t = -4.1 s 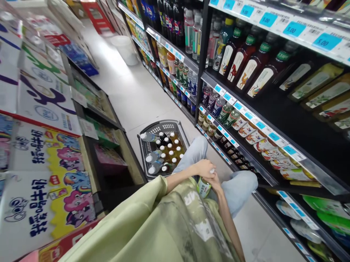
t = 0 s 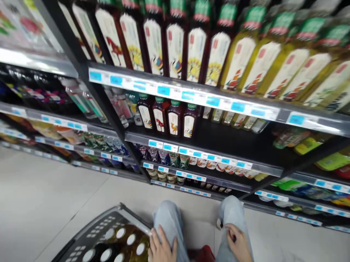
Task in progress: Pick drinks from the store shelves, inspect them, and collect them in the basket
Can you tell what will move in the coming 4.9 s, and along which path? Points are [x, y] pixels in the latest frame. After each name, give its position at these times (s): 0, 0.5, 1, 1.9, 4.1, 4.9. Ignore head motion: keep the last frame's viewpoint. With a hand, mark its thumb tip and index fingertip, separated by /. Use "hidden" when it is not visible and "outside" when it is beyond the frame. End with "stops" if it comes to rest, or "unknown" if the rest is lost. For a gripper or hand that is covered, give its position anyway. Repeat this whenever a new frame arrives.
dark red tea bottle with white label: [189, 122] [189, 122] [189, 122] [191, 125] [217, 242] [217, 243]
left hand: [173, 243]/[167, 222] [171, 214]/[165, 203] [169, 214]/[163, 202] [168, 215]/[162, 204] outside/[209, 244] outside/[210, 246]
right hand: [228, 231]/[223, 229] [225, 231]/[221, 226] [204, 168]/[206, 155] [185, 122]/[197, 109] [226, 214]/[222, 217] [225, 215]/[223, 217]

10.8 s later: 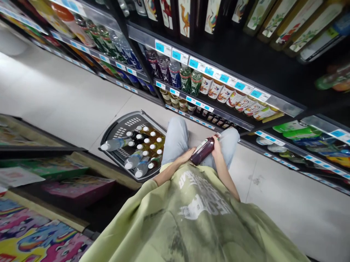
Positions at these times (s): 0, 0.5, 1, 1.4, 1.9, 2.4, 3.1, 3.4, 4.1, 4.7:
dark red tea bottle with white label: [203, 151] [205, 150] [205, 148] [206, 149] [204, 153] [202, 154] [184, 163] [185, 154] [149, 147] [123, 143]

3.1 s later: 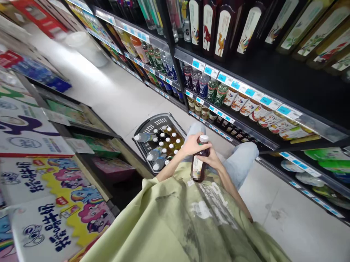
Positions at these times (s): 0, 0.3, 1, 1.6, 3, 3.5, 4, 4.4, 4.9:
dark red tea bottle with white label: [199, 162] [197, 156] [165, 141] [148, 136] [146, 145] [149, 146] [152, 146] [149, 144] [149, 144]
left hand: [211, 144]/[204, 142] [202, 144]/[197, 144] [168, 134]/[160, 138] [141, 131]/[135, 132] [139, 140]/[136, 142] [144, 145]/[139, 147] [146, 150]/[140, 152] [149, 136]/[147, 137] [204, 143]/[195, 131]
right hand: [196, 156]/[200, 142] [191, 162]/[196, 145] [225, 164]/[223, 162] [231, 161]/[229, 162] [230, 159]/[229, 161] stops

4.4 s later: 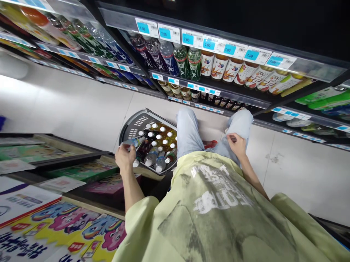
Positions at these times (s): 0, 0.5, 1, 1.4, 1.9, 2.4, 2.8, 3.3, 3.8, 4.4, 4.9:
dark red tea bottle with white label: outside outside outside outside outside outside outside outside outside outside [238, 42]
left hand: [132, 145]/[131, 146] [195, 129]/[181, 120] [193, 117]/[183, 106] [190, 110]/[182, 103] [187, 109]/[180, 104] [178, 110]/[172, 106] [176, 110]/[171, 107] [177, 109]/[172, 106] [178, 108]/[173, 106] [178, 109]/[173, 106] [185, 109]/[181, 106]
right hand: [228, 136]/[227, 137] [227, 134]/[226, 135] [228, 135]/[225, 133] [225, 132]/[224, 132] [218, 132]/[216, 128] [218, 71]/[218, 53] outside outside outside outside outside/[260, 4]

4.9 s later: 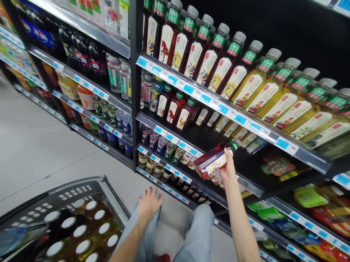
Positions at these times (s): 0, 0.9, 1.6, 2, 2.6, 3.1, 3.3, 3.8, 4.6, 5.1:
dark red tea bottle with white label: [213, 161] [193, 237] [189, 231] [186, 232] [184, 231] [187, 237] [189, 236] stops
left hand: [159, 194]/[156, 188] [185, 261]/[183, 232] outside/[180, 236] outside/[177, 235] outside/[176, 235] outside/[180, 260] outside/[181, 254] outside/[183, 245] [179, 239]/[181, 247] [182, 244]/[178, 235]
right hand: [223, 150]/[223, 151] [200, 226]/[206, 219] [203, 214]/[199, 216] [199, 211]/[194, 214] [198, 210]/[192, 213] [203, 212]/[196, 217] [204, 213]/[197, 218] [205, 211]/[198, 216] [209, 214]/[200, 213] [207, 212]/[198, 213]

